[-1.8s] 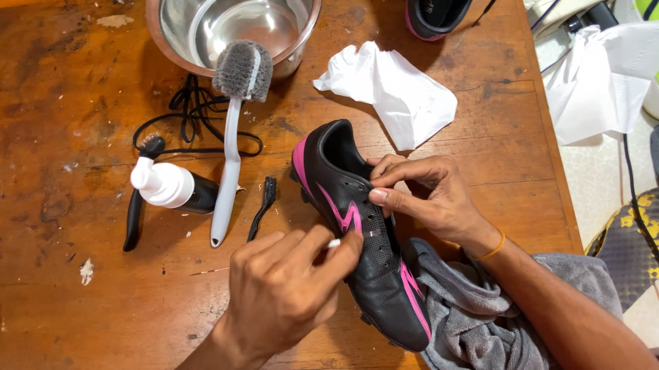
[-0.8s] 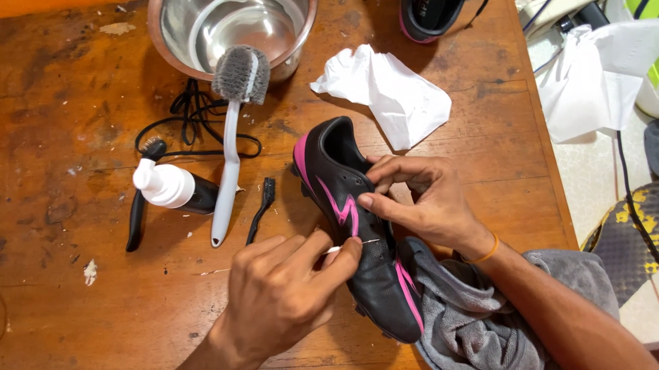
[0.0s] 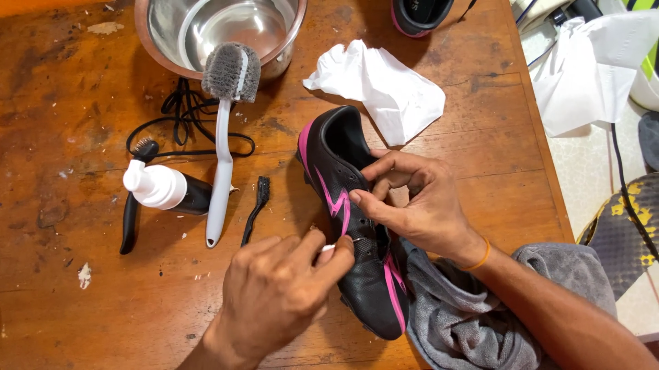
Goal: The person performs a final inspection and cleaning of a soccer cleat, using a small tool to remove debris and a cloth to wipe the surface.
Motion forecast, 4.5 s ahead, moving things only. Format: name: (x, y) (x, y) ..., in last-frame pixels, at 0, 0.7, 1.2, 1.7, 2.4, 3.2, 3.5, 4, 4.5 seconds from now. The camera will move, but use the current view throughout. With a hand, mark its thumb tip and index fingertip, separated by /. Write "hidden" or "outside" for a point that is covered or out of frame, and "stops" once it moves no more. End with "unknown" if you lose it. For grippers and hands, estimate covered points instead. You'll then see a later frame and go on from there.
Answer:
white-handled metal pick: (328, 248) (330, 256) (326, 252) (297, 225) (291, 220) (286, 215) stops
small white tissue wad: hidden (316, 229) (316, 229) hidden hidden (336, 180) (355, 165) (341, 165) (342, 170)
left hand: (330, 246)/(341, 249) (326, 253)/(344, 254) (321, 255)/(342, 252) (304, 229)/(312, 223) (324, 223)/(319, 213) (333, 183)/(338, 179) (348, 162)/(358, 156) (339, 163)/(343, 162) (334, 175)/(345, 174)
right hand: (349, 193)/(362, 184) (353, 191)/(365, 181) (352, 189)/(364, 180) (351, 192)/(365, 181) (367, 176)/(375, 199) (371, 173)/(355, 164) (369, 175)/(355, 164) (360, 180)/(348, 168) (359, 195)/(347, 172)

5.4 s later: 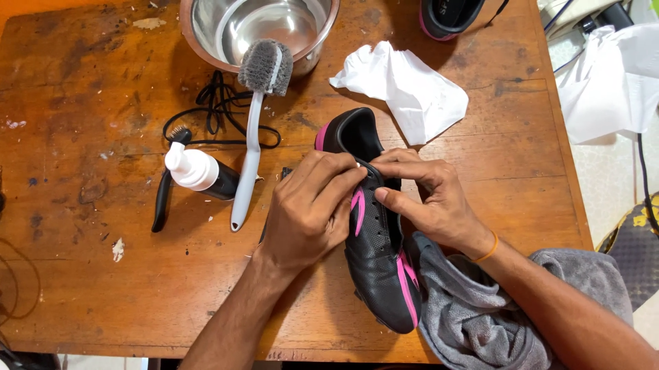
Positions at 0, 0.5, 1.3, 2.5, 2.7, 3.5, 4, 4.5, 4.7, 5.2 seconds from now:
black and pink soccer cleat: (372, 220) (370, 217) (367, 215) (360, 211) (360, 211) (360, 211) (363, 212) (362, 210) (362, 207) (369, 200)
small white tissue wad: (359, 165) (359, 166) (362, 175) (359, 176) (361, 177) (364, 191) (368, 194) (373, 203) (366, 194) (373, 198)
left hand: (353, 174)/(367, 173) (355, 175)/(369, 171) (357, 174)/(364, 172) (353, 175)/(355, 173) (354, 176)/(358, 176) (362, 193)/(359, 187) (369, 197)/(363, 196) (375, 207)/(364, 207) (364, 195)/(357, 199) (371, 200)/(365, 197)
right hand: (374, 192)/(365, 172) (372, 189)/(364, 170) (376, 185)/(366, 170) (375, 182)/(371, 161) (374, 184)/(377, 152) (374, 180)/(383, 143) (372, 183)/(381, 149) (377, 178)/(383, 148) (379, 175)/(386, 144) (374, 187)/(369, 145)

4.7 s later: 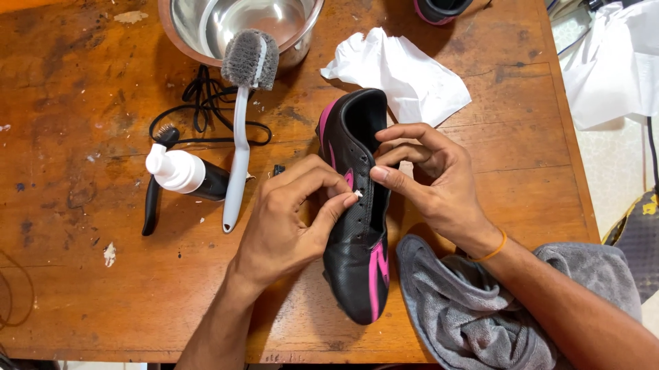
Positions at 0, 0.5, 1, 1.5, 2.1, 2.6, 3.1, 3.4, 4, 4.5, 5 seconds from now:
black and pink soccer cleat: (355, 206) (361, 199) (362, 199) (359, 198) (359, 196) (358, 196) (364, 195) (404, 198) (413, 200) (398, 218) (382, 237)
small white tissue wad: (357, 193) (365, 198) (374, 205) (373, 202) (375, 216) (375, 223) (321, 172) (301, 158) hidden hidden hidden
left hand: (355, 194)/(349, 198) (363, 199)/(356, 196) (366, 200)/(363, 202) (367, 195)/(359, 199) (367, 209)/(362, 212) (367, 220)/(364, 224) (319, 178)/(315, 165) (298, 158)/(314, 156) (335, 170)/(337, 137) (308, 193)/(331, 127) (306, 212)/(336, 136)
right hand: (372, 171)/(378, 138) (367, 184)/(360, 139) (370, 176)/(365, 134) (367, 177)/(366, 136) (363, 184)/(357, 133) (360, 184)/(361, 129) (371, 172)/(372, 120) (407, 164)/(377, 117) (430, 188)/(396, 144) (424, 183)/(361, 182) (368, 278)/(339, 205)

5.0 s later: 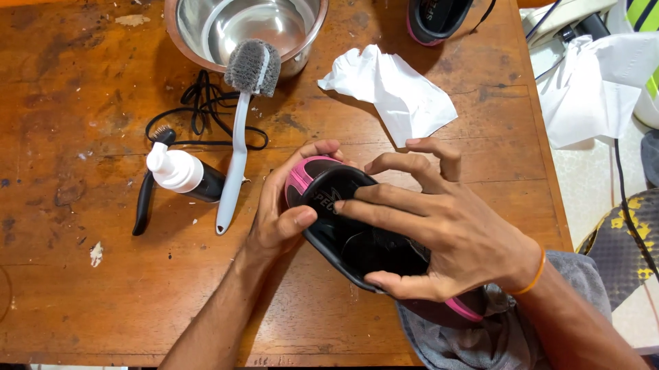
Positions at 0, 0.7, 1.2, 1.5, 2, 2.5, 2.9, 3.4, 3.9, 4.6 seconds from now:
black and pink soccer cleat: (379, 238) (377, 245) (365, 245) (367, 234) (379, 228) (378, 228) (378, 229) (377, 222) (377, 223) (370, 227)
left hand: (310, 212)/(337, 144) (320, 221)/(342, 151) (310, 239)/(328, 149) (304, 210)/(321, 140) (302, 174)/(321, 136) (306, 159)/(308, 134) (281, 152)/(292, 131) (281, 141)/(281, 136) (284, 146)/(291, 136) (281, 146)/(288, 142)
right hand: (366, 277)/(340, 207) (401, 239)/(373, 232) (441, 294)/(438, 282) (423, 264)/(423, 252) (393, 219)/(385, 225) (379, 216)/(375, 217) (369, 216)/(369, 211) (369, 208)/(362, 204) (359, 206)/(355, 203) (354, 219)/(353, 201)

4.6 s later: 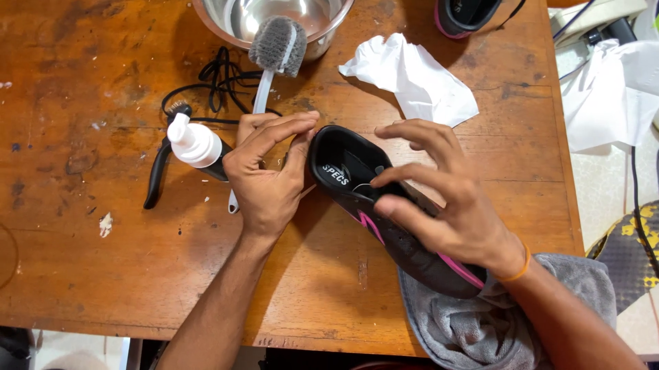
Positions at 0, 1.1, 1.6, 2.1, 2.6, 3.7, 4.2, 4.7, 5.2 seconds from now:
black and pink soccer cleat: (392, 213) (414, 195) (420, 188) (417, 185) (417, 186) (412, 200) (414, 190) (417, 173) (408, 192)
small white tissue wad: hidden (346, 147) (383, 160) (426, 197) (462, 243) (308, 109) (331, 140) stops
left hand: (306, 126)/(314, 121) (338, 152)/(346, 139) (370, 166)/(381, 165) (415, 205)/(434, 207) (456, 257)/(465, 250) (308, 136)/(315, 115) (311, 131)/(320, 122) (352, 167)/(342, 118) (329, 170)/(333, 131)
right hand: (378, 204)/(376, 186) (398, 177)/(391, 191) (414, 149)/(386, 154) (416, 151)/(391, 151) (410, 150)/(393, 161) (382, 194)/(385, 184) (395, 180)/(393, 165) (414, 203)/(393, 199) (421, 242)/(407, 232)

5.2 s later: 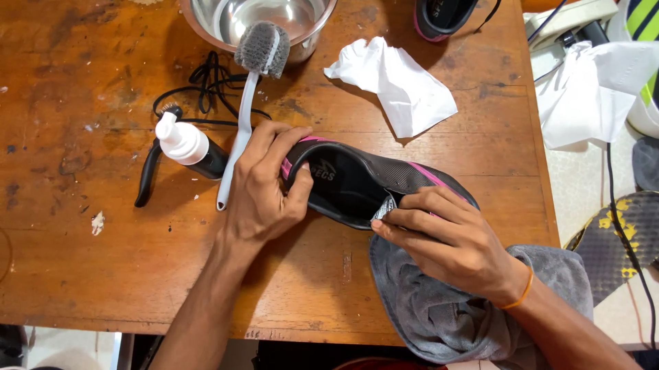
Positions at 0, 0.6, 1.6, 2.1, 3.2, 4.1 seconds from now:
black and pink soccer cleat: (379, 187) (348, 226) (341, 229) (352, 244) (369, 246) (366, 252)
gray towel: (474, 300) (474, 300) (542, 129) (493, 174) (501, 163) (501, 163)
left hand: (306, 168)/(309, 130) (283, 243)/(270, 223) (242, 257)/(250, 233) (259, 267)/(265, 242) (290, 260)/(282, 235) (302, 258)/(305, 249)
right hand: (391, 233)/(379, 224) (394, 260)/(403, 200) (633, 104)/(635, 68) (505, 192)/(520, 136) (358, 159)/(347, 152) (347, 157)/(328, 114)

